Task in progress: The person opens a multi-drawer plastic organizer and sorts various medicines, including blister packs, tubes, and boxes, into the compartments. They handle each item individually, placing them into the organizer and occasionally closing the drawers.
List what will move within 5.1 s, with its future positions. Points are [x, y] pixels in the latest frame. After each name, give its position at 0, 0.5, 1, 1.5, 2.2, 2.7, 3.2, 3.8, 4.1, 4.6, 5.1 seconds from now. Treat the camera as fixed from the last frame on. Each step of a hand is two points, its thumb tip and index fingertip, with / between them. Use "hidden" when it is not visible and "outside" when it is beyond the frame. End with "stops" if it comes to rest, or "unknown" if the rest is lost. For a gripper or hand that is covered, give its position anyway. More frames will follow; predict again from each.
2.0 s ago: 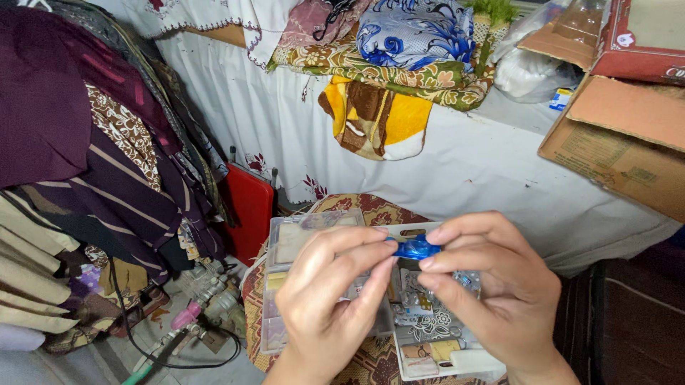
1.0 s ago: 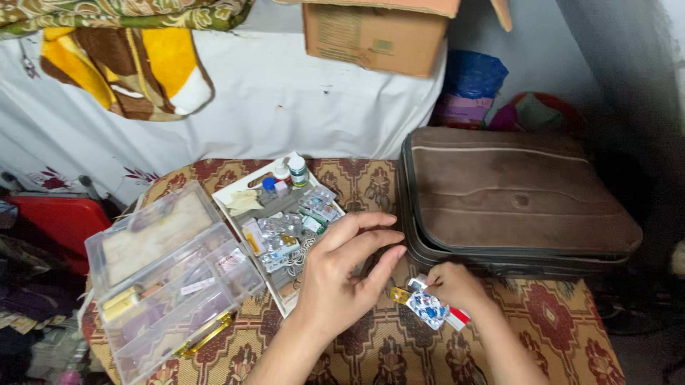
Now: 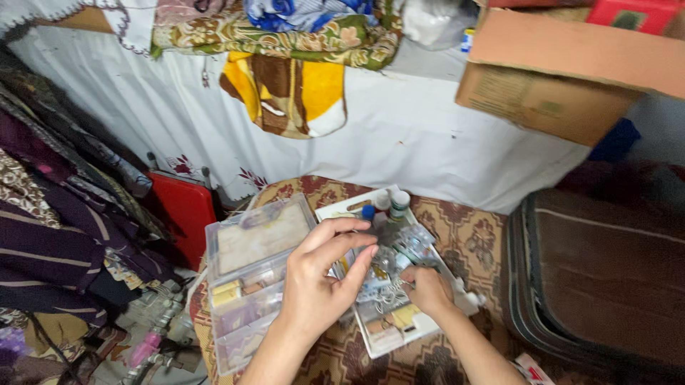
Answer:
silver three-pocket blister pack: [390, 260] [389, 258] [367, 194] [381, 226] [410, 381] outside outside [554, 292] [521, 357] outside hidden
left hand: [370, 251]/[369, 239] [344, 220]/[343, 211] [355, 220]/[352, 207] [357, 236]/[360, 219] [351, 300]/[360, 262] [346, 314]/[357, 270] [360, 327]/[361, 307] [454, 321]/[447, 288] [497, 327]/[504, 310] [458, 286]/[465, 275] [352, 229]/[355, 219]
right hand: [404, 288]/[404, 278] [396, 275]/[406, 272] [386, 229]/[384, 221] [430, 227]/[425, 213] [497, 286]/[490, 261] [490, 294]/[483, 274] [488, 299]/[495, 281] [597, 305]/[603, 290] [536, 361]/[531, 354] [486, 330]/[488, 317] [408, 277]/[409, 268]

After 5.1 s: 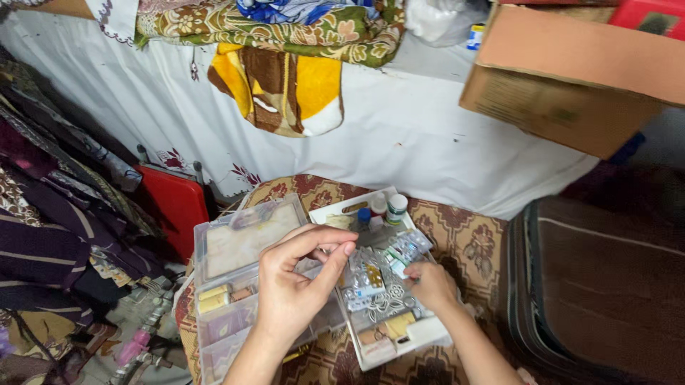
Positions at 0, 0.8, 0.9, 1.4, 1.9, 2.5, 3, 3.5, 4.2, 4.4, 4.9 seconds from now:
silver six-pocket blister pack with blue print: [364, 263] [347, 230] [343, 231] hidden hidden hidden hidden hidden hidden outside [539, 349]
left hand: [347, 246]/[351, 236] [329, 228]/[332, 220] [330, 228]/[333, 220] [337, 234]/[337, 212] [343, 264]/[345, 234] [344, 309]/[344, 261] [325, 309]/[329, 257] [313, 324]/[315, 266] [322, 343]/[321, 325] [359, 344]/[357, 320] [499, 345]/[508, 329]
right hand: [405, 283]/[407, 274] [372, 270]/[370, 259] [369, 266]/[368, 257] [390, 246]/[386, 234] [418, 257]/[406, 235] [433, 287]/[422, 283] [437, 287]/[420, 282] [426, 296]/[411, 287] [421, 328]/[424, 349] [451, 331]/[459, 346] [555, 359]/[547, 353]

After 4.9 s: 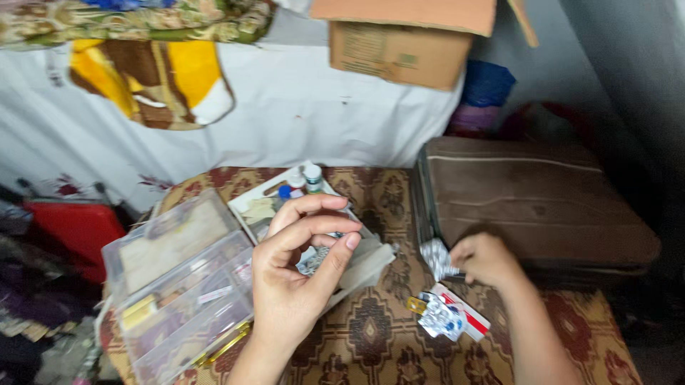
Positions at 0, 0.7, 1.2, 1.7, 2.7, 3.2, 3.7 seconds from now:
silver six-pocket blister pack with blue print: [438, 258] [442, 321] hidden hidden hidden hidden hidden
green and white ointment tube: [332, 230] [332, 230] [332, 230] [328, 228] [149, 209] [59, 252] outside
left hand: [352, 241]/[354, 226] [356, 225]/[360, 212] [233, 202]/[232, 190] [224, 198]/[223, 187] [86, 244]/[77, 209] outside outside
right hand: [456, 263]/[450, 261] [416, 276]/[412, 269] [337, 244]/[344, 240] [339, 249]/[347, 245] [268, 177]/[258, 157] [222, 183]/[206, 156] [194, 217]/[167, 178]

